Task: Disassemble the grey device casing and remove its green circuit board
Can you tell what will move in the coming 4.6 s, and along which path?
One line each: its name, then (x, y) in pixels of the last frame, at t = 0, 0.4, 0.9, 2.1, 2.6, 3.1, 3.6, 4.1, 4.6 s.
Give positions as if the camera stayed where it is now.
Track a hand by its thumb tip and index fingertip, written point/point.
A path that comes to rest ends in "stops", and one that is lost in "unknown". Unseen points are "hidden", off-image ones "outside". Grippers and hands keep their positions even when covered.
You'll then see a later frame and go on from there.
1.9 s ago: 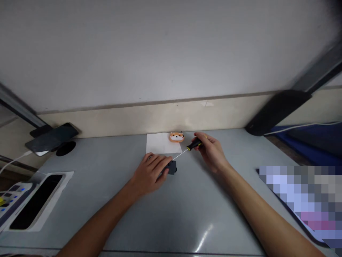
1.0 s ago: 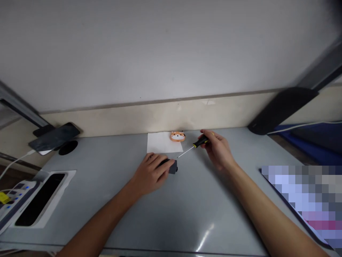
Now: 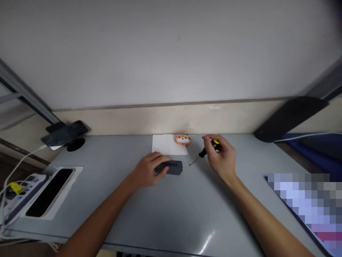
black and yellow screwdriver: (204, 152) (204, 154) (202, 152) (192, 180) (182, 180) (200, 166) (193, 159) (194, 160) (195, 154)
small black screw: hidden hidden hidden (164, 183) (165, 184) (173, 173) (164, 159) (157, 149) (157, 149)
left hand: (168, 167)/(172, 162) (173, 171)/(177, 163) (171, 170)/(173, 162) (165, 160)/(170, 160) (167, 164)/(172, 162) (173, 172)/(175, 175) (160, 152)/(161, 152) (153, 145)/(156, 145) (170, 173)/(167, 165)
right hand: (205, 138)/(204, 139) (203, 142)/(200, 138) (201, 144)/(204, 135) (203, 179)/(194, 183) (198, 173)/(187, 177) (230, 153)/(213, 159) (208, 143)/(202, 149) (207, 144)/(202, 149) (203, 141)/(202, 145)

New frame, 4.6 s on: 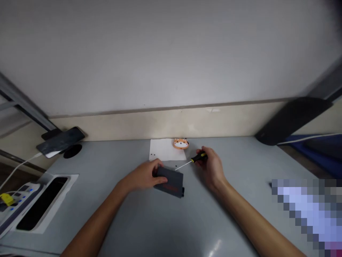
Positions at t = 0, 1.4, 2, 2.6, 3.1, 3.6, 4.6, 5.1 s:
black and yellow screwdriver: (193, 160) (190, 158) (191, 158) (185, 159) (193, 153) (213, 147) (201, 157) (178, 182)
grey casing cover with red lettering: (169, 181) (173, 193) (173, 193) (173, 193) (173, 193) (173, 193) (174, 179) (168, 181)
small black screw: (176, 166) (176, 166) (174, 165) (165, 164) hidden hidden hidden hidden
left hand: (167, 181)/(165, 172) (169, 171)/(167, 176) (162, 165)/(164, 165) (165, 167)/(166, 165) (156, 156)/(157, 156) (167, 186)/(171, 169) (171, 198)/(178, 170) (171, 196)/(177, 171)
right hand: (201, 146)/(201, 150) (194, 151)/(196, 151) (196, 151)/(197, 151) (194, 150)/(194, 152) (202, 145)/(203, 146) (227, 136)/(228, 140) (209, 155)/(212, 153) (173, 184)/(175, 180)

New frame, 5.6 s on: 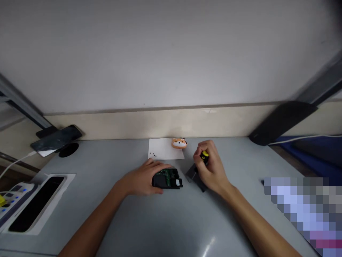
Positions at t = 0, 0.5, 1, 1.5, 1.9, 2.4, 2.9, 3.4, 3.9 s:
black and yellow screwdriver: (200, 161) (190, 165) (188, 164) (192, 163) (186, 163) (183, 161) (185, 157) stops
grey casing cover with red lettering: (199, 176) (211, 174) stops
left hand: (162, 193)/(174, 167) (173, 188)/(179, 172) (173, 187)/(178, 174) (173, 186)/(174, 181) (173, 187)/(173, 183) (173, 186)/(173, 182) (174, 186)/(172, 181) (173, 186)/(174, 180) (173, 187)/(175, 179)
right hand: (196, 155)/(198, 157) (188, 160)/(190, 159) (186, 159)/(187, 158) (199, 153)/(193, 162) (199, 148)/(194, 154) (182, 148)/(184, 155) (192, 138)/(187, 147) (191, 139)/(185, 148) (192, 140)/(188, 148)

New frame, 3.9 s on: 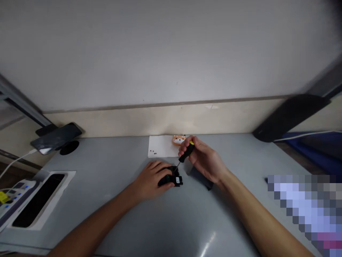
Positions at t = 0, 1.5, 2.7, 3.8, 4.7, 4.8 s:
left hand: (173, 185)/(175, 177) (173, 186)/(175, 172) (172, 186)/(175, 171) (173, 186)/(175, 178) stops
right hand: (193, 138)/(188, 146) (194, 142)/(190, 151) (195, 142)/(191, 154) (194, 141)/(188, 147) (185, 144)/(181, 150) (184, 145)/(176, 149)

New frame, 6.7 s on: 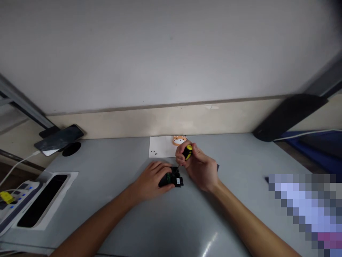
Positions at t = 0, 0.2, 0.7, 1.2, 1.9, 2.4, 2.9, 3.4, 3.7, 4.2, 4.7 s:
black and yellow screwdriver: (185, 154) (185, 155) (190, 153) (189, 151) (169, 149) (163, 155) (166, 154) (166, 154) (168, 152) (167, 153) (170, 153)
left hand: (173, 186)/(174, 174) (173, 187)/(176, 173) (167, 176)/(170, 171) (165, 172)/(168, 172) (158, 161)/(158, 164) stops
right hand: (191, 142)/(184, 152) (191, 144)/(183, 152) (199, 141)/(192, 151) (198, 140)/(193, 147) (180, 136)/(172, 144) (170, 144)/(162, 153) (174, 142)/(165, 151) (172, 141)/(170, 145) (179, 139)/(171, 143) (176, 139)/(171, 145) (175, 140)/(172, 144)

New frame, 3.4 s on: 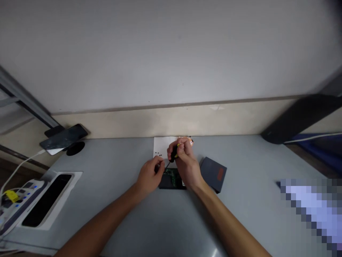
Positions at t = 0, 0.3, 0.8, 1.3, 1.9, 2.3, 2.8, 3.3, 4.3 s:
right hand: (180, 143)/(177, 147) (187, 140)/(178, 144) (183, 141)/(179, 146) (182, 142)/(179, 146) (186, 140)/(178, 145) (180, 142)/(172, 143) (183, 145)/(174, 152) (180, 147)/(171, 155) (182, 147)/(173, 155)

